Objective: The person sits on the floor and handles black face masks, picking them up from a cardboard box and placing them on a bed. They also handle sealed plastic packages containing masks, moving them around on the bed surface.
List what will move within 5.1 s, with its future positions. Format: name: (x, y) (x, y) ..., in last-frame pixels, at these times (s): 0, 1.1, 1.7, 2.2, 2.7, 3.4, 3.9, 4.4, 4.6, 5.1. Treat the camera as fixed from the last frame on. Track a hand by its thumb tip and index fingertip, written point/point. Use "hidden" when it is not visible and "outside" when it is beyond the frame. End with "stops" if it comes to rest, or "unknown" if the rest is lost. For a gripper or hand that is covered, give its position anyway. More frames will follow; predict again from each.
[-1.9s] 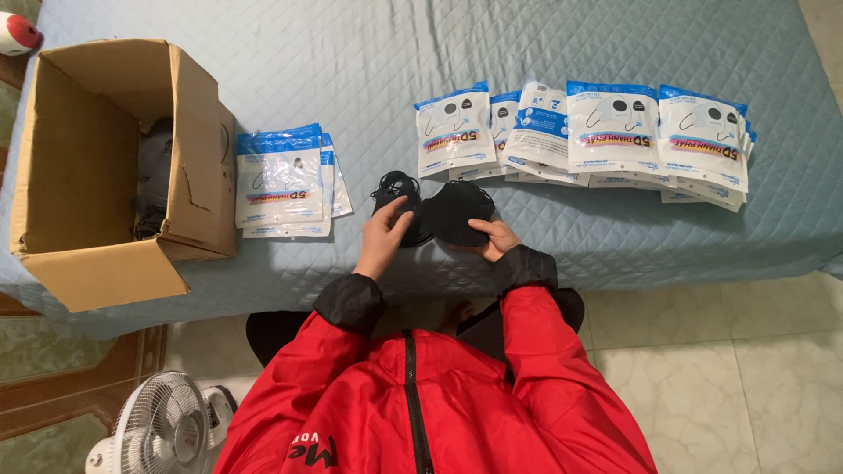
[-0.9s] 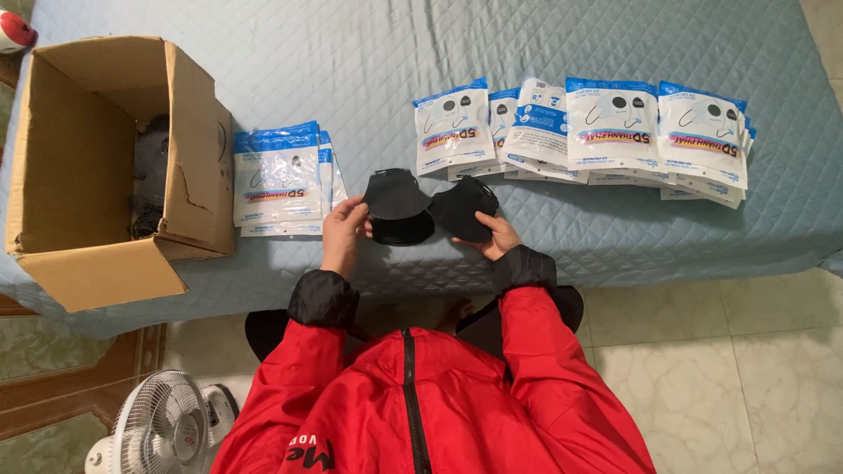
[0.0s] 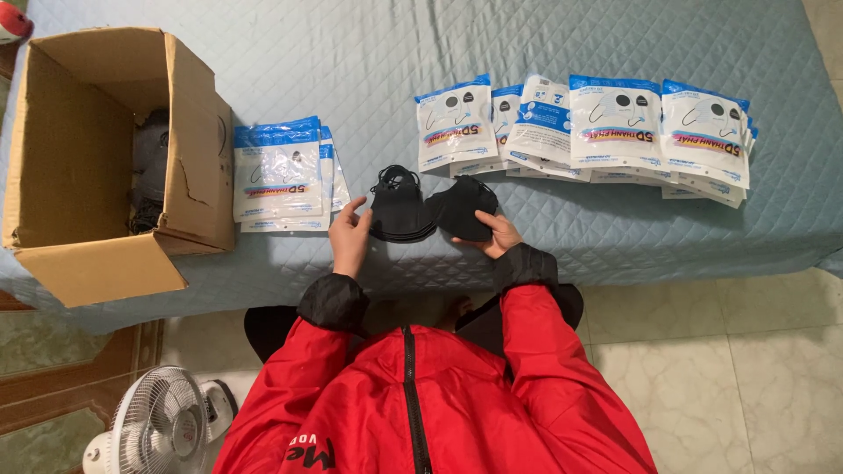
black face mask: (462, 208) (460, 212) (401, 197) (402, 211) (395, 207) stops
black face mask: hidden hidden hidden (466, 209) (466, 208) (467, 210) (467, 210) (464, 210) (461, 211) (450, 216)
left hand: (370, 213)/(366, 201) (424, 221)/(424, 215) (367, 209)/(367, 203) (368, 220)/(369, 210) (369, 215)/(367, 202) (435, 225)/(430, 196) (434, 223)/(434, 196) (439, 226)/(429, 201) (440, 229)/(433, 212) (418, 224)/(420, 206)
right hand: (474, 210)/(463, 207) (470, 209)/(460, 205) (480, 201)/(464, 203) (490, 196)/(461, 201) (472, 212)/(464, 206) (467, 219)/(461, 204) (466, 219)/(460, 205) (464, 220)/(459, 208) (463, 223)/(459, 210) (466, 216)/(461, 201)

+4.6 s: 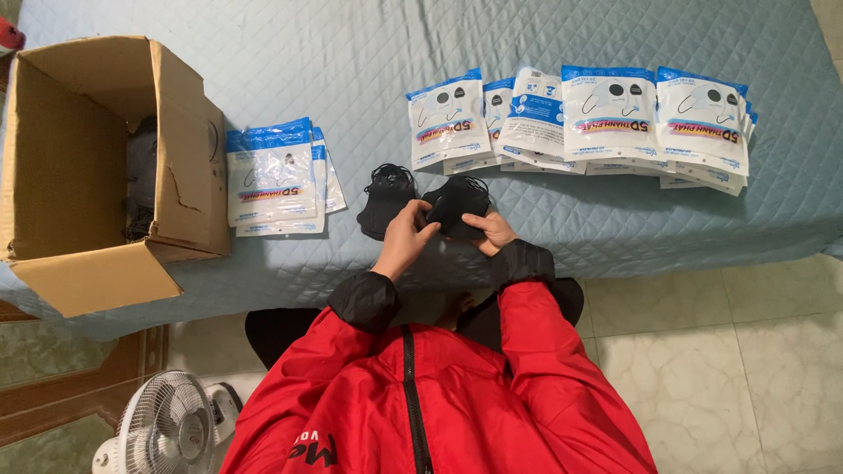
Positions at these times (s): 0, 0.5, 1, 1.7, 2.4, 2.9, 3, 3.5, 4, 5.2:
black face mask: (456, 207) (444, 212) (385, 188) (395, 209) (389, 207) (389, 207) (389, 207) (389, 207) hidden hidden
black face mask: hidden hidden hidden (464, 204) (462, 205) (461, 205) (461, 205) (456, 208) (397, 189) (391, 209)
left hand: (438, 226)/(430, 208) (416, 221)/(417, 203) (358, 207)/(358, 194) (365, 220)/(367, 206) (381, 214)/(380, 196) (436, 220)/(423, 188) (438, 219)/(425, 188) (431, 221)/(431, 208) (374, 207)/(372, 194) (374, 216)/(368, 200)
right hand: (462, 219)/(457, 205) (464, 212)/(459, 196) (471, 207)/(465, 196) (473, 205)/(465, 200) (466, 212)/(460, 198) stops

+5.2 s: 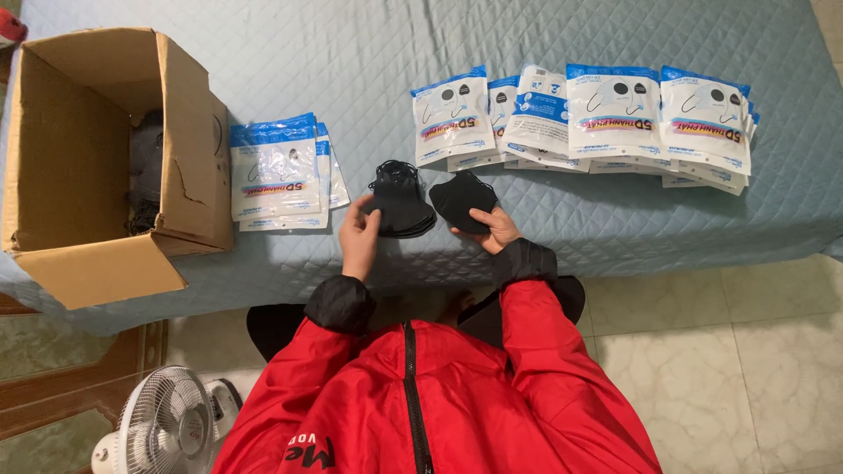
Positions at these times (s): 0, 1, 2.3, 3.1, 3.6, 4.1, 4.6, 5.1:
bunch of black face masks: (464, 201) (462, 204) (466, 203) (457, 222) (443, 240) (436, 248) (441, 258) (476, 234)
black face mask: (464, 201) (462, 204) (399, 204) (393, 205) (393, 205) (393, 205) (393, 205) hidden
black face mask: hidden hidden (466, 202) (455, 228) (438, 250) (429, 260) (423, 273) (380, 202)
left hand: (377, 213)/(372, 197) (439, 215)/(435, 201) (371, 219)/(367, 201) (376, 224)/(366, 203) (414, 247)/(404, 217) (409, 251)/(398, 225) (403, 250)/(403, 243) (374, 203)/(369, 194)
right hand: (468, 211)/(464, 195) (463, 215)/(460, 198) (473, 203)/(466, 196) (464, 220)/(459, 221) (439, 248)/(440, 235) (432, 254)/(435, 239) (446, 255)/(446, 242) (481, 234)/(475, 232)

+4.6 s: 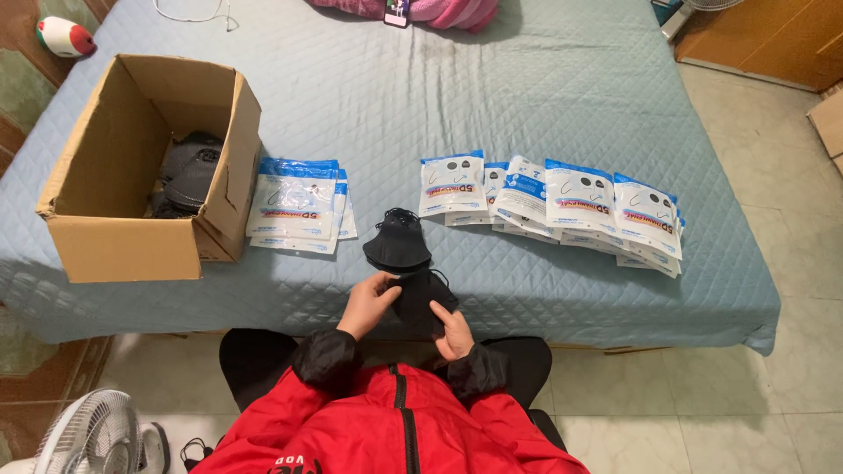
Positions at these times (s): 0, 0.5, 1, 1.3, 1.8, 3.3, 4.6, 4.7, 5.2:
bunch of black face masks: (428, 302) (463, 282) (465, 262) (468, 253) (462, 253) (459, 256) (457, 249) stops
black face mask: (421, 300) (396, 231) (401, 243) (403, 244) (400, 245) (400, 245) hidden hidden hidden
black face mask: hidden (462, 282) (463, 261) (467, 252) (463, 253) (461, 258) (399, 241) stops
left hand: (398, 286)/(399, 280) (379, 241)/(375, 233) (383, 250)/(379, 234) (382, 248)/(377, 232) (375, 245)/(377, 234) (439, 256)/(437, 249) (371, 247)/(368, 234) (371, 247)/(367, 233) (404, 242)/(404, 228)
right hand: (434, 298)/(434, 288) (467, 282)/(463, 280) (490, 254)/(470, 252) (494, 247)/(473, 247) (474, 250)/(467, 248) (467, 253)/(461, 252) (482, 241)/(464, 242) (481, 242)/(464, 242) (471, 246)/(460, 244)

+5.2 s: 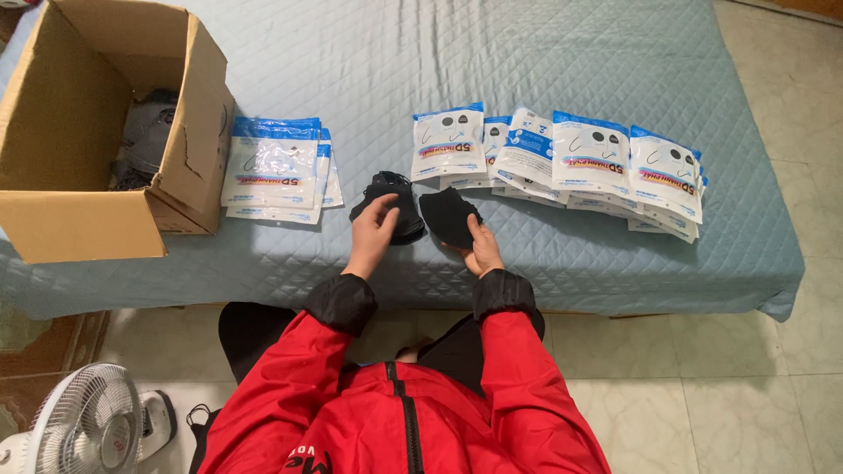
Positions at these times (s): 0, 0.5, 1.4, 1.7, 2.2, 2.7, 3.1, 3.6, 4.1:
black face mask: (449, 217) (447, 217) (402, 194) (390, 211) (389, 213) (388, 213) (382, 207) stops
left hand: (395, 211)/(395, 195) (422, 220)/(415, 196) (375, 200)/(370, 193) (363, 217)/(360, 204) (362, 220)/(356, 203) (359, 218)/(354, 203) (390, 218)/(388, 201) (417, 224)/(412, 202) (408, 225)/(409, 219)
right hand: (469, 213)/(458, 211) (463, 214)/(455, 211) (458, 218)/(456, 213) (460, 219)/(458, 215) (462, 220)/(461, 215) (464, 218)/(459, 216) (456, 221)/(453, 217) stops

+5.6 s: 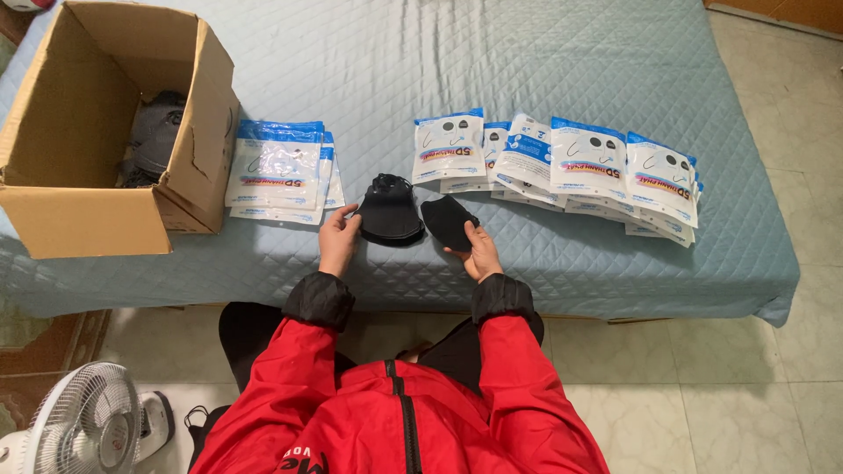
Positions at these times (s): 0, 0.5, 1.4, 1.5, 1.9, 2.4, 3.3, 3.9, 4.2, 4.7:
black face mask: (449, 224) (448, 225) (444, 227) (445, 226) (444, 227) (438, 228) (388, 213) stops
black face mask: hidden hidden hidden hidden hidden hidden (448, 219) (441, 224) (436, 228) (421, 225)
left hand: (357, 217)/(356, 205) (402, 221)/(401, 201) (423, 230)/(422, 218) (421, 230)/(420, 222) (423, 230)/(424, 224) (412, 227)/(413, 226) (361, 225)/(357, 210) (385, 220)/(384, 205) (413, 230)/(410, 213) (395, 224)/(398, 215)

